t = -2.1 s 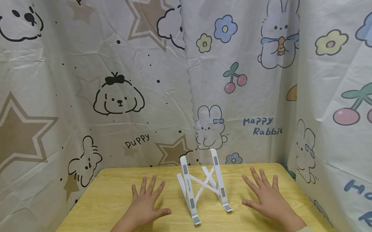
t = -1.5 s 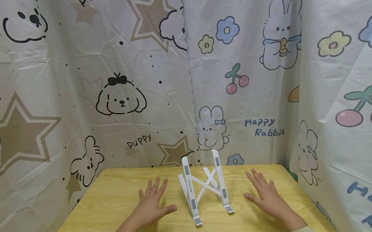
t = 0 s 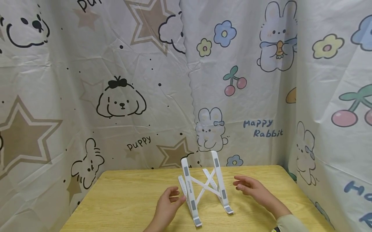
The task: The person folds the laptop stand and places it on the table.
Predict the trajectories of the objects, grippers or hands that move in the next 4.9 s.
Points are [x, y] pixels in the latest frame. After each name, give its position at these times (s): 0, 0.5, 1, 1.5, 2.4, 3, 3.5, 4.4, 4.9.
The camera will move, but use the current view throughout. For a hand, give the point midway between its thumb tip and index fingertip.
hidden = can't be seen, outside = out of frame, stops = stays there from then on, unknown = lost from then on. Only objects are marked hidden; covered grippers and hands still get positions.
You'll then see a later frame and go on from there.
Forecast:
left hand: [183, 190] [187, 193] [190, 193] [190, 193] [188, 190] [187, 190] [188, 190] [192, 189] [195, 189]
right hand: [234, 179] [229, 181] [224, 182] [220, 183] [222, 191] [222, 191] [222, 192] [221, 192] [219, 192]

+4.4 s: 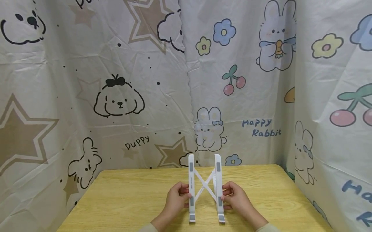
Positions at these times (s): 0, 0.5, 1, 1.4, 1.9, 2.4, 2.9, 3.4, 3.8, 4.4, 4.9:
white folding laptop stand: [205, 186] [206, 185] [206, 185] [206, 186] [207, 186] [207, 186] [208, 186] [214, 187] [214, 187] [218, 189] [219, 190]
left hand: [191, 189] [194, 188] [198, 188] [201, 188] [202, 189] [204, 201] [205, 203] [206, 202] [209, 212] [207, 209] [205, 207]
right hand: [220, 191] [218, 192] [213, 192] [211, 191] [211, 191] [212, 156] [209, 158] [219, 160] [217, 159] [223, 162] [227, 163]

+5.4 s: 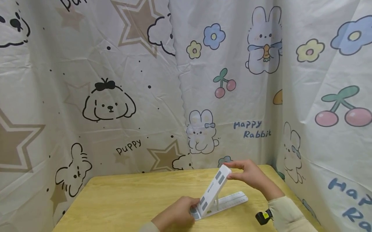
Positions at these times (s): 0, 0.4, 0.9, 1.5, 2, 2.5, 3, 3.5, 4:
white folding laptop stand: [213, 195] [208, 198] [204, 198] [204, 198] [206, 198] [204, 198] [204, 197] [203, 197] [201, 196]
left hand: [196, 209] [189, 208] [187, 207] [211, 172] [215, 173] [215, 171] [214, 173] [211, 174] [208, 175]
right hand: [223, 170] [219, 173] [214, 172] [230, 187] [231, 198] [233, 205] [235, 205] [231, 208] [228, 213]

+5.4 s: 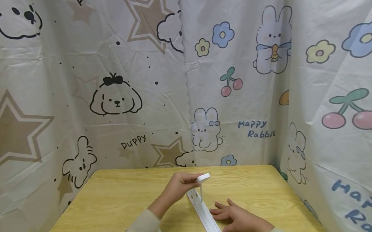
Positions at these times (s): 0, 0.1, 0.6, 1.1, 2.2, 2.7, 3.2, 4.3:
left hand: [201, 178] [200, 178] [193, 179] [192, 179] [187, 196] [188, 202] [188, 202] [187, 194]
right hand: [213, 219] [211, 219] [201, 223] [199, 224] [198, 197] [194, 200] [196, 202] [194, 194]

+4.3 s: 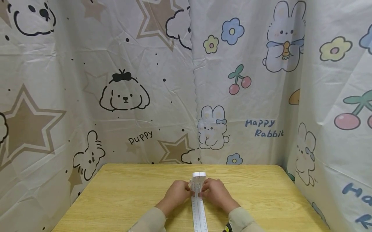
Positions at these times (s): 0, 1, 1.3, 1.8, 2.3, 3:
white folding laptop stand: [198, 194] [197, 194] [198, 196] [199, 199] [199, 202] [199, 207]
right hand: [199, 191] [196, 184] [197, 186] [199, 189] [199, 193] [199, 199]

